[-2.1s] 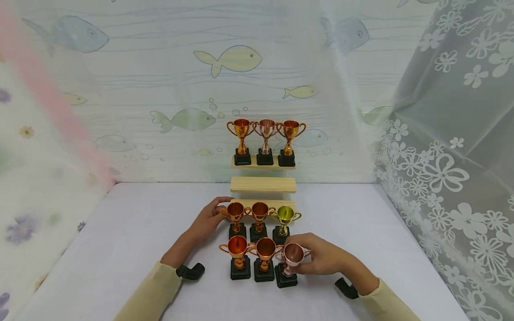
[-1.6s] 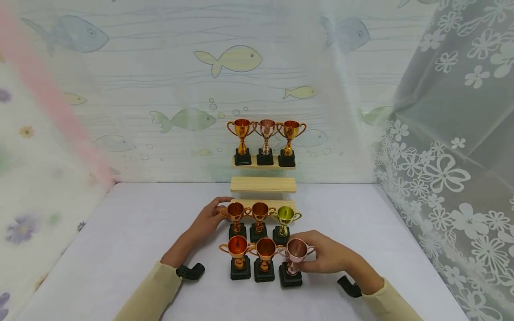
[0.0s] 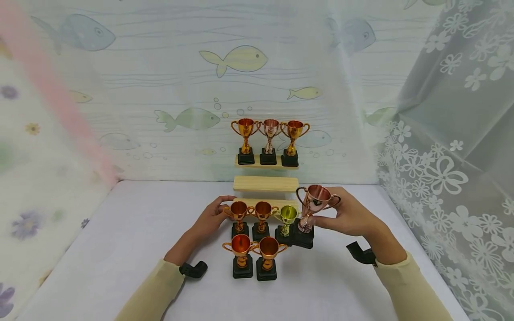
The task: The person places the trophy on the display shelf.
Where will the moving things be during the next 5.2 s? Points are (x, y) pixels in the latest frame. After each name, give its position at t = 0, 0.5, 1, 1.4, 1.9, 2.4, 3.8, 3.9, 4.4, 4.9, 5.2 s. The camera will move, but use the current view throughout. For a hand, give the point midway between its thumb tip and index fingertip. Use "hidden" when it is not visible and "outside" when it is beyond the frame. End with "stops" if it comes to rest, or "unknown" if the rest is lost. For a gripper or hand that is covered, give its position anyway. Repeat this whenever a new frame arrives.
rose-pink mini trophy: (310, 216) (294, 177) (271, 163) (259, 162) (252, 166) stops
right hand: (306, 219) (292, 181) (268, 166) (257, 164) (250, 167) (247, 168) (261, 175) (264, 175) (281, 182) (299, 192) (300, 196)

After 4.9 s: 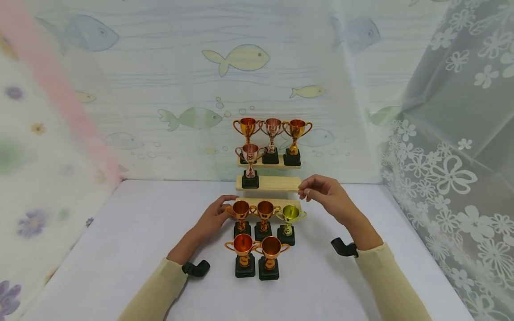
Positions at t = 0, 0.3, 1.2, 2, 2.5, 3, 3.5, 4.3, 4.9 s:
yellow-gold mini trophy: (288, 225) (288, 225) (288, 225) (289, 224) (289, 224) (293, 219) (298, 212) (296, 185) (285, 170)
right hand: (300, 191) (302, 195) (293, 222) (286, 226) (287, 226) (291, 220) (295, 213) (293, 188) (282, 173)

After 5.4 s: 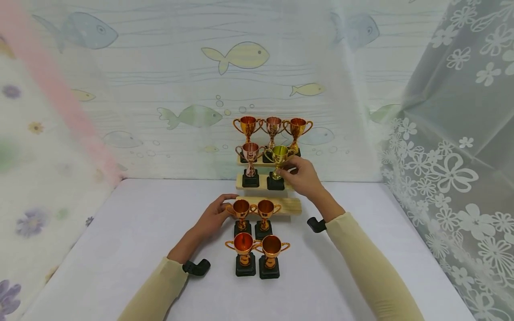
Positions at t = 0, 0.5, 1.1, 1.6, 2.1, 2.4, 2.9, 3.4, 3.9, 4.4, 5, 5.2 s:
right hand: (275, 169) (274, 168) (276, 167) (287, 173) (286, 184) (283, 196) (267, 210) (265, 219) (262, 220) (262, 219) (264, 219) (267, 218)

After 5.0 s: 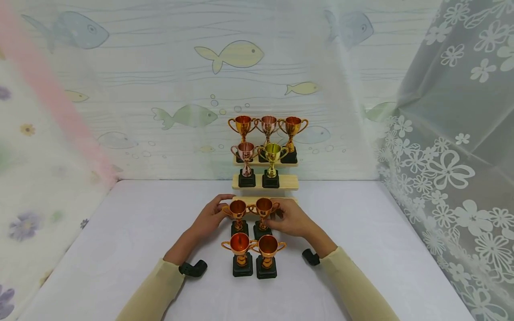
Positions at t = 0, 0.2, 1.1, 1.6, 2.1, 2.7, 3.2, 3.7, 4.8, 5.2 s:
orange-gold mini trophy: (263, 218) (266, 217) (285, 200) (294, 188) (297, 176) (294, 169) stops
right hand: (261, 220) (263, 218) (283, 201) (291, 190) (294, 176) (292, 169) (292, 169) (292, 170) (289, 194) (277, 208)

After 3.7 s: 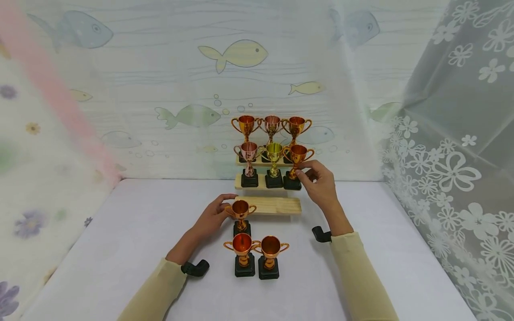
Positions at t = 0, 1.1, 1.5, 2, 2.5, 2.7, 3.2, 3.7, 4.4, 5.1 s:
orange-gold mini trophy: (270, 258) (270, 258) (270, 258) (270, 258) (270, 258) (270, 257) (270, 257) (277, 247) (279, 213) (268, 194)
right hand: (294, 170) (291, 195) (280, 209) (273, 237) (270, 255) (269, 257) (268, 257) (275, 247) (276, 211) (267, 196)

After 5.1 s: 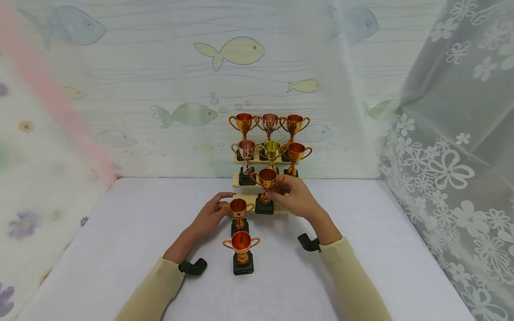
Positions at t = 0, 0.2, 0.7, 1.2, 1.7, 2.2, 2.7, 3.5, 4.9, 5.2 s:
orange-gold mini trophy: (266, 192) (263, 190) (255, 188) (248, 187) stops
right hand: (265, 193) (262, 191) (254, 190) (248, 189) (244, 188) (244, 190) (246, 189) (259, 198) (239, 252) (239, 252)

